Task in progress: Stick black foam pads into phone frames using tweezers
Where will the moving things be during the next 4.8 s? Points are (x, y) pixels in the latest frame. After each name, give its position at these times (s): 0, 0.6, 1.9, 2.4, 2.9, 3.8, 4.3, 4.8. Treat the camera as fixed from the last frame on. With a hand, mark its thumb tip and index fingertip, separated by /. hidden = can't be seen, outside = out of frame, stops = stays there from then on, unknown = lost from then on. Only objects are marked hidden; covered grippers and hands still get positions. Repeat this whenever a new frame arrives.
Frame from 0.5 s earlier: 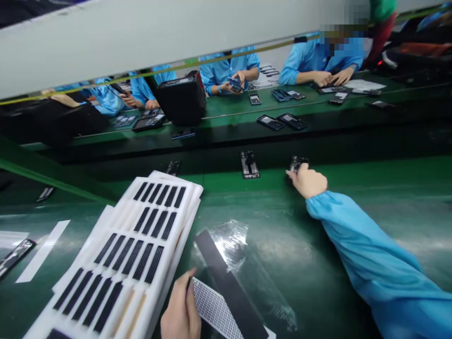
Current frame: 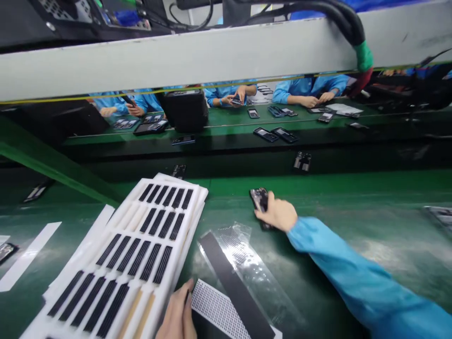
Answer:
black tweezers: hidden (233, 224) (231, 262) (249, 219) (244, 220) (246, 247) (258, 279) (239, 264)
black phone frame: (262, 207) (277, 234) stops
small black plastic module: hidden hidden (198, 272) hidden hidden (218, 258) (220, 287) (183, 321)
right hand: (257, 206)/(269, 195) (228, 216)/(228, 227) (224, 258)/(218, 257) (244, 213)/(245, 218) (237, 216)/(237, 221) (239, 243)/(233, 248) (248, 274)/(237, 278) (233, 260)/(233, 264)

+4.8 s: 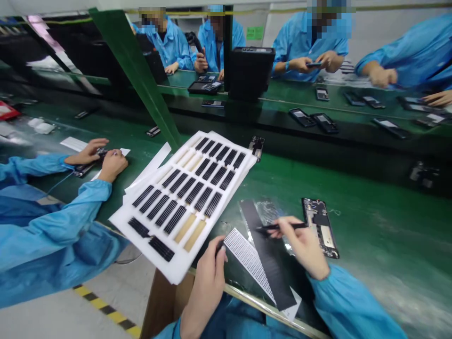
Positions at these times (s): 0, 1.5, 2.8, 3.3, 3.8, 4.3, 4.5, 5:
black tweezers: (282, 227) (261, 237) (351, 195) (333, 196) (333, 202) (373, 195) (374, 196) (388, 207)
small black plastic module: (220, 248) hidden hidden hidden (279, 226) (330, 241) (335, 243) (337, 247)
left hand: (221, 250)/(225, 238) (218, 261)/(234, 240) (218, 249)/(232, 229) (273, 233)/(275, 217) (287, 236)/(292, 223) (329, 248)/(338, 243) (331, 250)/(341, 247) (316, 236)/(330, 217)
right hand: (279, 220)/(273, 225) (255, 235)/(248, 235) (349, 191)/(335, 196) (333, 190)/(317, 195) (334, 196)/(324, 198) (383, 187)/(365, 191) (380, 187)/(364, 192) (377, 193)/(367, 193)

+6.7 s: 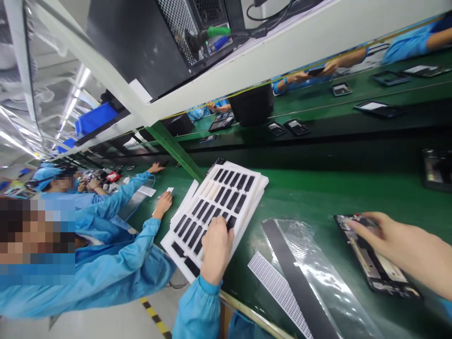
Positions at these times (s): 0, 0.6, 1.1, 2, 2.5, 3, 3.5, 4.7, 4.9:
black tweezers: hidden (279, 206) (275, 213) (277, 217) (282, 222) (276, 224) (270, 241) (300, 208) (301, 209)
black phone frame: (374, 256) (364, 238) stops
stack of black plastic modules: (230, 224) (231, 240) (270, 288) (251, 233) (250, 234) (238, 263) hidden (285, 235) (285, 236)
left hand: (227, 231)/(227, 228) (239, 247)/(242, 243) (270, 258)/(269, 246) (236, 217)/(254, 225) (246, 222)/(255, 222) (245, 257)/(244, 246) (249, 294)/(260, 260) (273, 238)/(281, 218) (272, 238)/(281, 218)
right hand: (339, 220)/(350, 222) (273, 196)/(274, 210) (270, 210)/(269, 216) (271, 214)/(264, 218) (274, 218)/(266, 220) (269, 219)/(270, 228) (263, 236)/(266, 244) (294, 203)/(295, 210) (295, 203)/(295, 211)

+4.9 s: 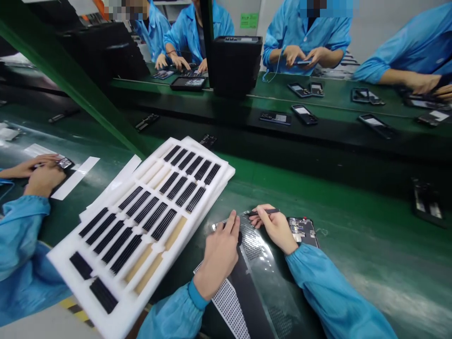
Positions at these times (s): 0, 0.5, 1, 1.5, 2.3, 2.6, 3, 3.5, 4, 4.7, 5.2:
black tweezers: (261, 213) (264, 213) (271, 217) (294, 280) outside (280, 243) (228, 255) (231, 255) (230, 259) (231, 260) (278, 255)
stack of black plastic modules: (239, 238) (239, 238) (230, 234) (235, 291) outside (193, 284) (210, 294) (213, 294) (213, 293) (213, 293) (202, 290)
left hand: (225, 241)/(238, 218) (225, 242)/(238, 218) (234, 233)/(238, 223) (233, 264)/(245, 273) outside (193, 296)/(197, 265) (190, 300)/(210, 266) (192, 300)/(211, 265) (191, 301)/(211, 265) (190, 302)/(211, 265) (196, 290)/(207, 267)
right hand: (258, 207)/(254, 212) (260, 207)/(256, 212) (270, 212)/(260, 215) (284, 275)/(268, 275) outside (273, 244)/(265, 244) (221, 254)/(222, 256) (224, 254)/(225, 258) (223, 260)/(220, 264) (224, 261)/(220, 266) (276, 246)/(265, 237)

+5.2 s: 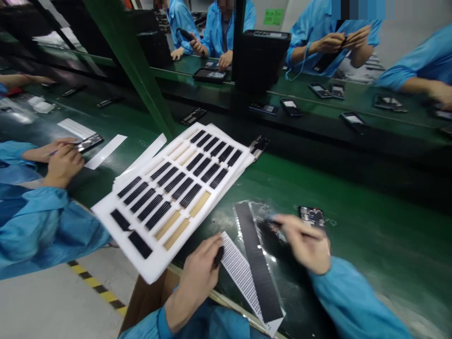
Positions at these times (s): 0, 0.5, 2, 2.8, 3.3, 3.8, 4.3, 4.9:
black tweezers: (293, 230) (332, 209) (251, 244) (301, 228) (331, 211) (332, 214) (391, 217) (391, 217)
stack of black plastic modules: (218, 255) (252, 250) (228, 263) (216, 260) (241, 258) (267, 255) (321, 264) (321, 268)
left hand: (213, 255)/(222, 238) (265, 247)/(263, 248) (212, 268)/(224, 242) (218, 258)/(224, 243) unknown
right hand: (291, 222)/(281, 215) (327, 203)/(314, 205) (245, 243)/(237, 242) (289, 224)/(281, 213) (328, 205)/(317, 217) (326, 211)/(315, 213) (407, 216)/(377, 212) (406, 213)/(374, 211)

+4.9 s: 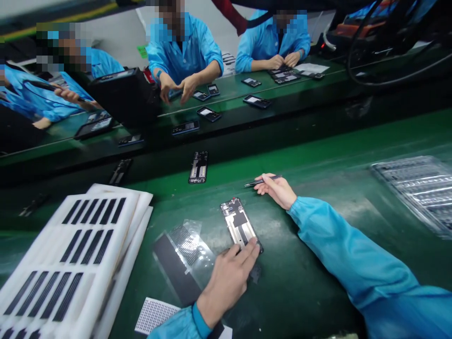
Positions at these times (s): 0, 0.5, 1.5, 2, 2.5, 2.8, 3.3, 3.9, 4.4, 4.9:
black tweezers: (263, 181) (266, 178) hidden hidden hidden hidden (158, 236) (150, 241) (139, 301) (137, 327)
black phone frame: (241, 228) (241, 228) (240, 189) (225, 173) stops
black phone frame: (198, 167) (198, 167) (198, 167) (220, 179) (260, 201) (233, 240) (192, 255) stops
stack of black plastic modules: (247, 259) (249, 262) outside outside outside outside (158, 276) (148, 267) (95, 328) outside
left hand: (234, 269)/(257, 246) (235, 265)/(260, 251) outside unknown
right hand: (263, 175)/(257, 180) (264, 172)/(258, 175) (254, 183)/(258, 183) unknown

